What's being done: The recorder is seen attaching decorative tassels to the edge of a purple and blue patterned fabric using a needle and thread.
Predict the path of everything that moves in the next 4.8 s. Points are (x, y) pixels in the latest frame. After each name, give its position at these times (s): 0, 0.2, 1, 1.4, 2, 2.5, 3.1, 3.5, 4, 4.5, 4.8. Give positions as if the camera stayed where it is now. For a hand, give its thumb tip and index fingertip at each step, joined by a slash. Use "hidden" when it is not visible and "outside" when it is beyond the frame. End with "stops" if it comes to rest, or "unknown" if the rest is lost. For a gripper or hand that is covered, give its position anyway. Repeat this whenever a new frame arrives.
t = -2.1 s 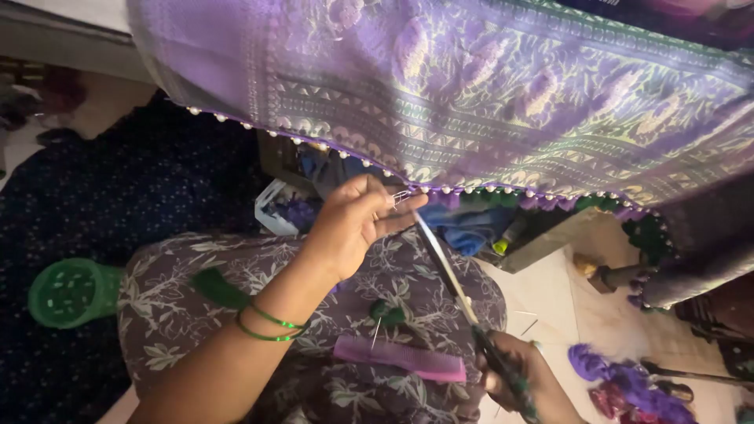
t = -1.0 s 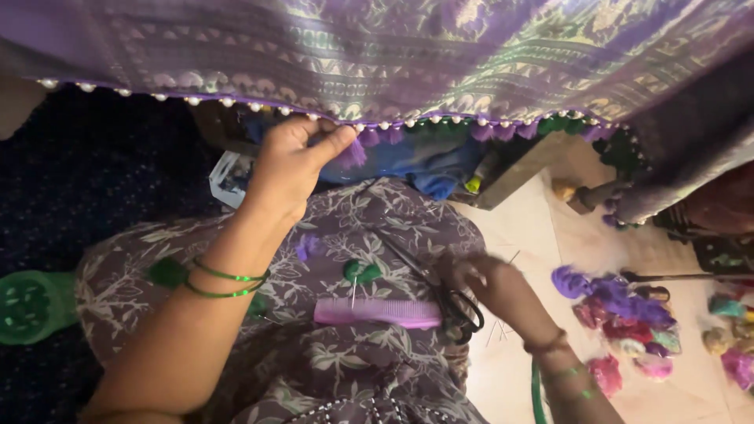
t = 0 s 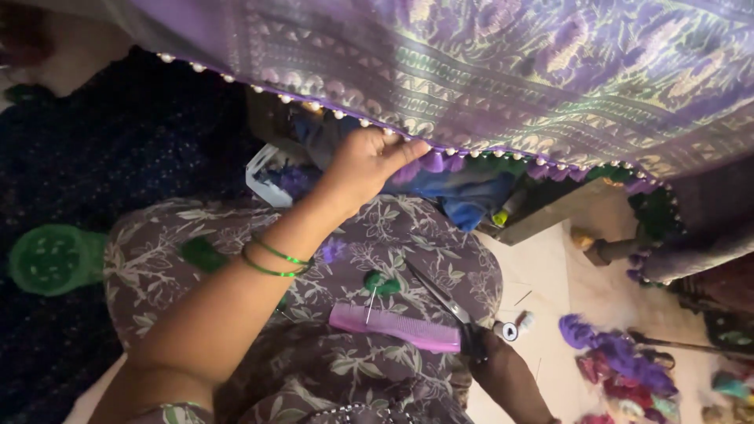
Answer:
black-handled scissors: (459, 316) (475, 318) (472, 201) (485, 239) (463, 298) stops
green thread bundle with needle: (207, 257) (207, 257) (207, 257) (207, 257) (207, 257) (207, 257) (294, 236) (528, 215) (508, 252) (477, 237) (418, 236)
purple patterned fabric with beaded edge: (459, 77) (463, 64) (468, 52) (474, 41) (446, 81) (409, 32) stops
purple thread tuft: (408, 170) (416, 168) (402, 171) (345, 186) hidden hidden hidden hidden hidden hidden hidden
left hand: (422, 149)/(420, 161) (415, 161)/(421, 167) (402, 171)/(411, 173) (354, 188)/(349, 175) (418, 145)/(412, 143) (271, 200)/(275, 182) (242, 239)/(250, 245) (309, 186)/(301, 180) (307, 173)/(306, 174) (323, 221)/(320, 221) (350, 220)/(355, 209)
right hand: (470, 352)/(473, 330) (486, 344)/(479, 332) (481, 251)/(513, 214) (493, 275)/(494, 240) (477, 337)/(473, 322) (373, 322)/(359, 309) (338, 291)/(332, 252) (539, 261)/(542, 260) (534, 268)/(534, 262) (522, 264)/(528, 256) (444, 262)/(437, 248)

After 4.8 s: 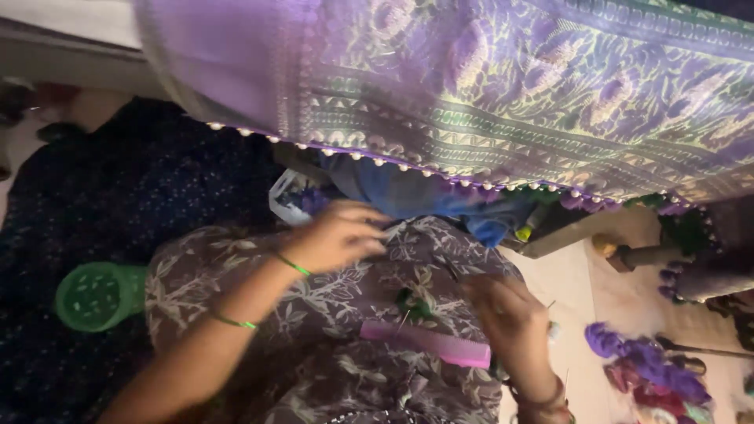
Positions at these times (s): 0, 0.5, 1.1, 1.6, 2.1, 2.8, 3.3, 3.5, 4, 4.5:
green thread bundle with needle: (457, 273) (488, 267) (465, 263) (461, 276) (438, 242) (455, 241) (435, 240) (426, 239) (397, 238) (412, 230)
purple patterned fabric with beaded edge: (465, 94) (465, 94) (465, 94) (517, 79) (515, 72) (512, 71) (527, 53) (495, 61) (411, 64) (415, 68)
left hand: (381, 251)/(385, 238) (367, 268)/(350, 267) (410, 283)/(395, 278) (451, 181)/(450, 164) (429, 188)/(429, 188) (434, 202)/(438, 193) (441, 205)/(433, 193) (436, 212)/(406, 208) (442, 184)/(455, 203) (423, 176)/(451, 182)
right hand: (482, 294)/(474, 280) (622, 241)/(623, 238) (571, 239)/(566, 236) (457, 245)/(456, 236) (447, 231)/(449, 221) (462, 225)/(465, 223) (448, 214)/(459, 187) (445, 208)/(449, 194) (474, 188)/(479, 182) (521, 146)/(529, 143)

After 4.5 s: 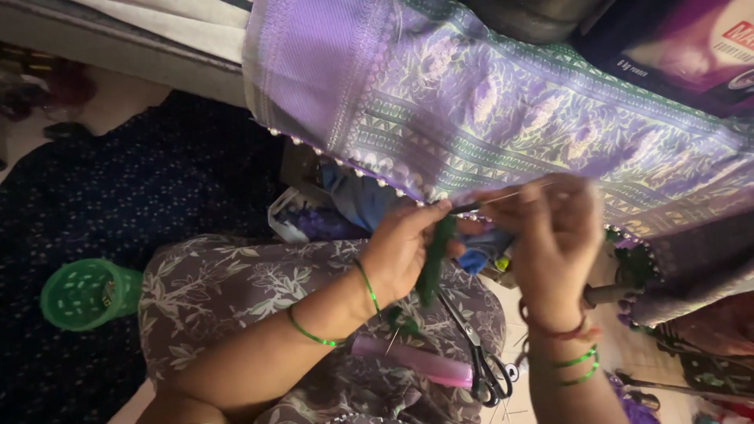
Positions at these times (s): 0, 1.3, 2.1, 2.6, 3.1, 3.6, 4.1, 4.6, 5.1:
green thread bundle with needle: (438, 250) (431, 233) (430, 234) (418, 263) (434, 262) (434, 249) (434, 235) (428, 242) (411, 251)
purple patterned fabric with beaded edge: (495, 132) (497, 132) (491, 127) (497, 138) (493, 134) (518, 136) (498, 123) (490, 118) (485, 119)
thin pale binding thread: hidden (409, 76) (409, 76) (411, 76) (412, 76) (414, 77) (423, 133) (430, 175) (436, 221)
left hand: (440, 205)/(463, 211) (430, 228)/(443, 237) (439, 218)/(443, 223) (430, 240)/(423, 226) (441, 230)/(448, 231) (445, 221)/(443, 217) (443, 212)/(449, 214) (432, 204)/(441, 204) (435, 209)/(445, 212)
right hand: (531, 187)/(537, 185) (418, 296)/(404, 295) (431, 237)/(422, 228) (450, 226)/(436, 228) (441, 252)/(432, 255) (433, 103)/(425, 78) (458, 249)/(457, 247) (659, 312)/(658, 308) (439, 268)/(439, 231)

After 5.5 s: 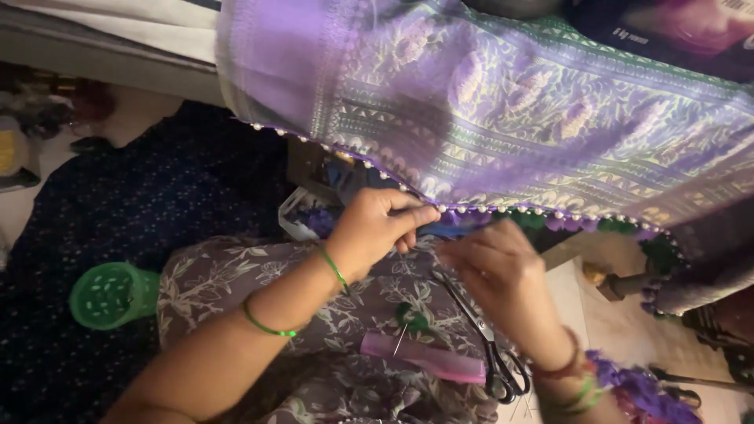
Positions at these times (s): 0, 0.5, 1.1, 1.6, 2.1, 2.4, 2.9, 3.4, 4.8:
green thread bundle with needle: (401, 255) (396, 255) (389, 256) (411, 225) (407, 248) (404, 261) (416, 232) (430, 234) hidden
purple patterned fabric with beaded edge: (477, 118) (476, 110) (463, 117) (474, 118) (503, 123) (498, 120) (493, 118) stops
thin pale binding thread: (438, 233) (409, 202) (425, 214) (428, 225) (431, 220) (433, 217) (425, 223) (413, 212) hidden
left hand: (433, 215)/(437, 216) (416, 222)/(422, 222) (410, 216)/(413, 219) (417, 219)/(420, 214) (407, 217)/(412, 208) (424, 220)/(427, 219) (433, 230)/(422, 221) (417, 221)/(409, 212) (425, 223)/(421, 223)
right hand: (458, 258)/(451, 247) (420, 208)/(400, 191) (428, 208)/(427, 194) (451, 250)/(439, 237) (419, 197)/(414, 190) (448, 219)/(450, 211) (443, 216)/(439, 219) (437, 216)/(435, 218) (442, 224)/(443, 209)

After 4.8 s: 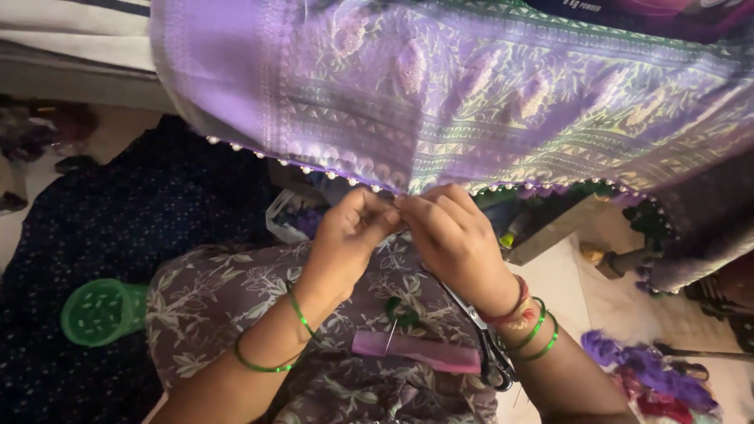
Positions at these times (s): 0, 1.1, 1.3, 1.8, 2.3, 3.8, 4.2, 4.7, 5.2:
green thread bundle with needle: hidden (397, 215) (397, 215) (396, 211) (394, 240) (394, 240) (394, 240) (394, 240) (388, 224)
thin pale binding thread: hidden hidden (402, 220) (401, 210) (393, 212) (405, 214) (418, 228) (410, 217) (388, 234)
left hand: (398, 216)/(394, 217) (403, 234)/(397, 226) (409, 240)/(401, 226) (377, 216)/(388, 201) (374, 202)/(363, 204) (390, 219)/(385, 219) (398, 226)/(395, 221) (386, 206)/(378, 209) (380, 239)/(376, 236)
right hand: (409, 215)/(406, 200) (425, 189)/(429, 184) (412, 223)/(416, 221) (419, 218)/(420, 208) (428, 228)/(404, 217) (421, 219)/(418, 205) (446, 224)/(453, 214) (439, 221)/(446, 219) (394, 250)/(397, 248)

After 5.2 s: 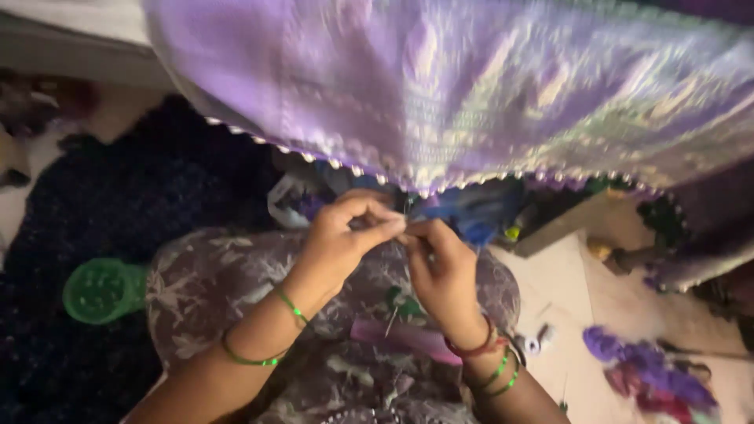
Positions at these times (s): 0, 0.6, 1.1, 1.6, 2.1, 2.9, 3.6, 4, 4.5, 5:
black-handled scissors: hidden (485, 317) (494, 328) (469, 285) (496, 284) (471, 211) (474, 321) (463, 318) hidden hidden
green thread bundle with needle: (404, 210) (404, 189) (400, 178) (398, 180) (385, 187) (388, 179) (322, 294) (306, 289) (374, 185) (433, 221)
thin pale binding thread: (404, 220) (404, 197) (405, 172) (393, 181) hidden hidden hidden hidden hidden hidden
left hand: (395, 225)/(391, 221) (400, 211)/(394, 211) (400, 173)/(393, 176) (383, 181)/(374, 187) (395, 160)/(376, 146) (394, 187)/(405, 191) (305, 290)/(318, 297) (294, 276)/(307, 282) (364, 187)/(363, 163) (405, 185)/(405, 171)
right hand: (409, 237)/(413, 235) (491, 372)/(491, 342) (504, 357)/(504, 355) (482, 341)/(485, 328) (501, 327)/(506, 317) (490, 255)/(507, 232) (500, 369)/(495, 350) (337, 288)/(320, 269) (378, 198)/(367, 186) (429, 206)/(440, 201)

